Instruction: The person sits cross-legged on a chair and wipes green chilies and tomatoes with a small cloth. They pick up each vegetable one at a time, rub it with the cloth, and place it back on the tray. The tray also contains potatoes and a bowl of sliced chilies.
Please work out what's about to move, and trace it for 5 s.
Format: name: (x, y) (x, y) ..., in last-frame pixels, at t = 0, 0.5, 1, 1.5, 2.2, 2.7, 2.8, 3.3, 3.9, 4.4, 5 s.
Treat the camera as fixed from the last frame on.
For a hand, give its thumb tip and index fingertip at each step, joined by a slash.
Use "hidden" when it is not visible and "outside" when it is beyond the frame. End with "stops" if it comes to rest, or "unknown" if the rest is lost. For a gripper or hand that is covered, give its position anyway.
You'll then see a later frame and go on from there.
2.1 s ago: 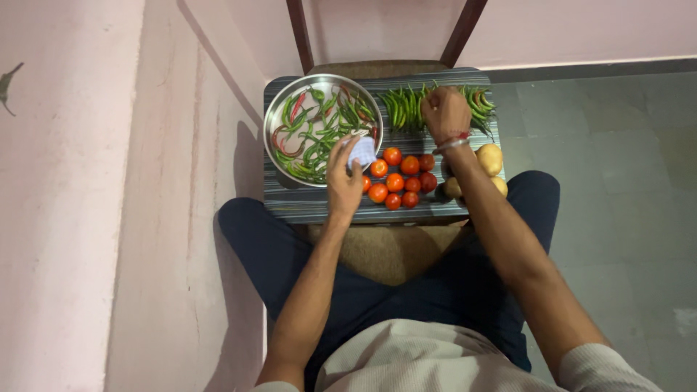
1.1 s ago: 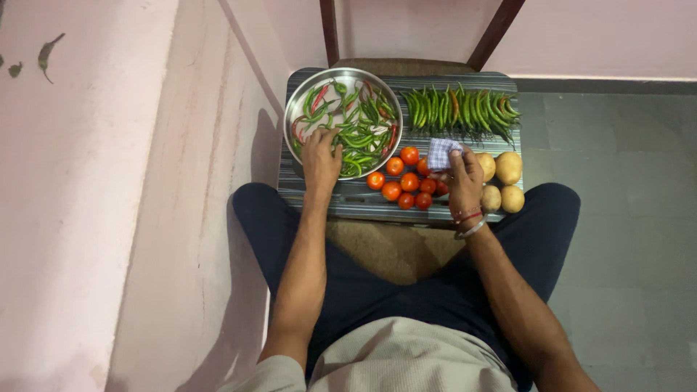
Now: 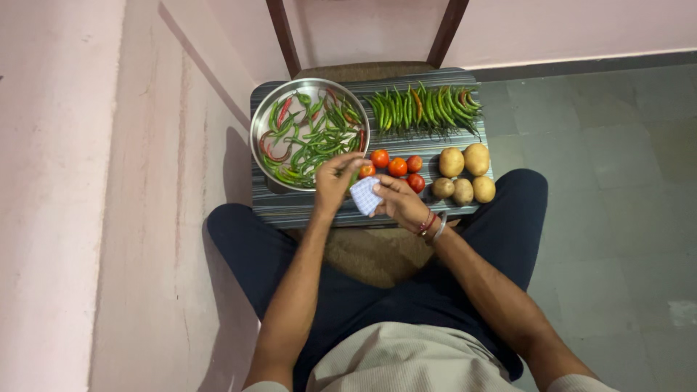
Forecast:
small blue-and-white checked cloth: (366, 195) (375, 180) (382, 178) (367, 184) (389, 169) (388, 170) (378, 176) (379, 173) (404, 159) (373, 157) (309, 141)
light green chili: (355, 176) (360, 172) (365, 168) (369, 164) (371, 167) (368, 161) (369, 160) (373, 158) (378, 155) (378, 157) (444, 103)
left hand: (360, 161)/(362, 153) (367, 168)/(379, 162) (377, 195)/(387, 171) (360, 176)/(367, 155) (372, 177)/(375, 154) (360, 170)/(368, 152) (365, 173)/(376, 159) (369, 175)/(380, 167) (364, 168)/(374, 168) (370, 168)/(376, 165) (307, 149)/(312, 144)
right hand: (376, 185)/(362, 180) (385, 175)/(378, 167) (390, 175)/(391, 161) (373, 193)/(374, 176) (390, 176)/(390, 155) (391, 179)/(391, 156) (377, 185)/(379, 164) (388, 181)/(379, 161) (405, 166)/(413, 146) (383, 176)/(388, 160) (437, 105)/(446, 97)

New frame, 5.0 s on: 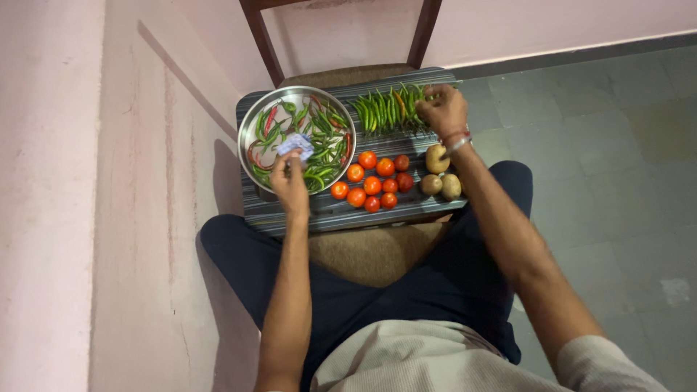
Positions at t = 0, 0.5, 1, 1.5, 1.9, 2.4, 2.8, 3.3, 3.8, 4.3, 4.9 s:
small blue-and-white checked cloth: (295, 147) (278, 150) (279, 150) (283, 147) (283, 149) (285, 150) (287, 150) (316, 151) (375, 164) (390, 162) (386, 162)
light green chili: (426, 99) (427, 84) (429, 71) (460, 79) (459, 85) (458, 91) (452, 93) hidden hidden hidden hidden
left hand: (294, 155)/(299, 150) (280, 155)/(283, 152) (282, 155)/(284, 151) (285, 153)/(288, 150) (286, 154)/(288, 151) (287, 156)/(290, 153) (289, 156)/(292, 153) (315, 161)/(311, 146) (360, 174)/(345, 142) (266, 152)/(252, 138) (259, 146)/(261, 141)
right hand: (419, 102)/(427, 93) (415, 93)/(419, 92) (429, 77)/(434, 71) (465, 81)/(468, 80) (452, 86)/(453, 86) (458, 89)/(461, 89) (462, 97)/(453, 94) (442, 89)/(439, 84) (372, 170)/(371, 157) (387, 167)/(386, 159) (385, 169)/(384, 158)

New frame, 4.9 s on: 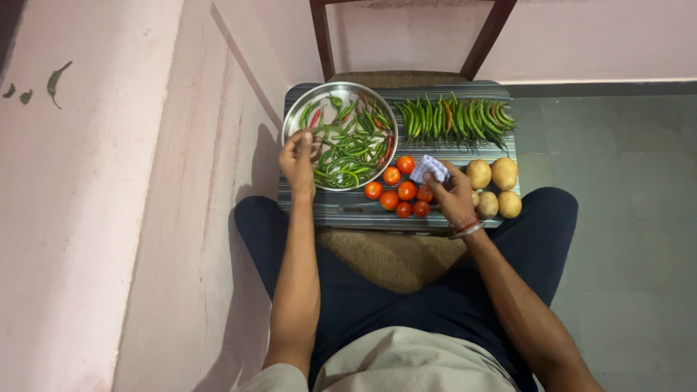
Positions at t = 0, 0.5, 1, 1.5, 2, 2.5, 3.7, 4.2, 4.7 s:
small blue-and-white checked cloth: (429, 170) (401, 194) (413, 182) (409, 191) (419, 179) (416, 180) (412, 183) (406, 194) (428, 173)
long green chili: (317, 134) (394, 171) (412, 161) (406, 164) (403, 183) (402, 189) (399, 188) (402, 183) (405, 177)
left hand: (307, 136)/(309, 132) (394, 171)/(395, 167) (398, 182)/(405, 169) (396, 183)/(406, 171) (398, 193)/(410, 183) (395, 199)/(407, 189) (398, 199)/(409, 174) (396, 194)/(409, 177) (404, 189)/(410, 169)
right hand: (426, 176)/(427, 165) (400, 200)/(394, 189) (410, 187)/(411, 176) (408, 200)/(403, 175) (417, 186)/(415, 163) (417, 188)/(412, 164) (410, 189)/(409, 166) (409, 199)/(401, 179) (428, 180)/(427, 156)

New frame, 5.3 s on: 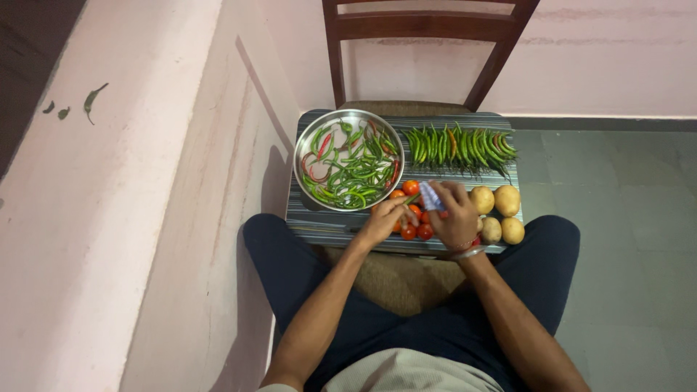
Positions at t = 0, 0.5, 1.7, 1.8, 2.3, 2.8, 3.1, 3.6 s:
small blue-and-white checked cloth: (431, 197) (424, 199) (404, 193) (404, 192) (404, 186) (387, 182) (387, 184) (399, 188)
long green chili: (411, 200) (406, 202) (402, 186) (404, 186) (434, 175) (498, 150) (493, 147) hidden
left hand: (405, 205)/(418, 199) (403, 211)/(412, 193) (396, 189)/(412, 189) (398, 188)/(415, 187) (395, 188)/(408, 183) (390, 188)/(393, 177) (391, 189)/(395, 179) (397, 199)/(410, 186)
right hand: (430, 202)/(431, 181) (424, 204)/(421, 183) (420, 200)/(424, 196) (412, 206)/(416, 201) (430, 197)/(433, 187) (498, 153)/(499, 148) (493, 148)/(492, 145) (491, 146)/(491, 142)

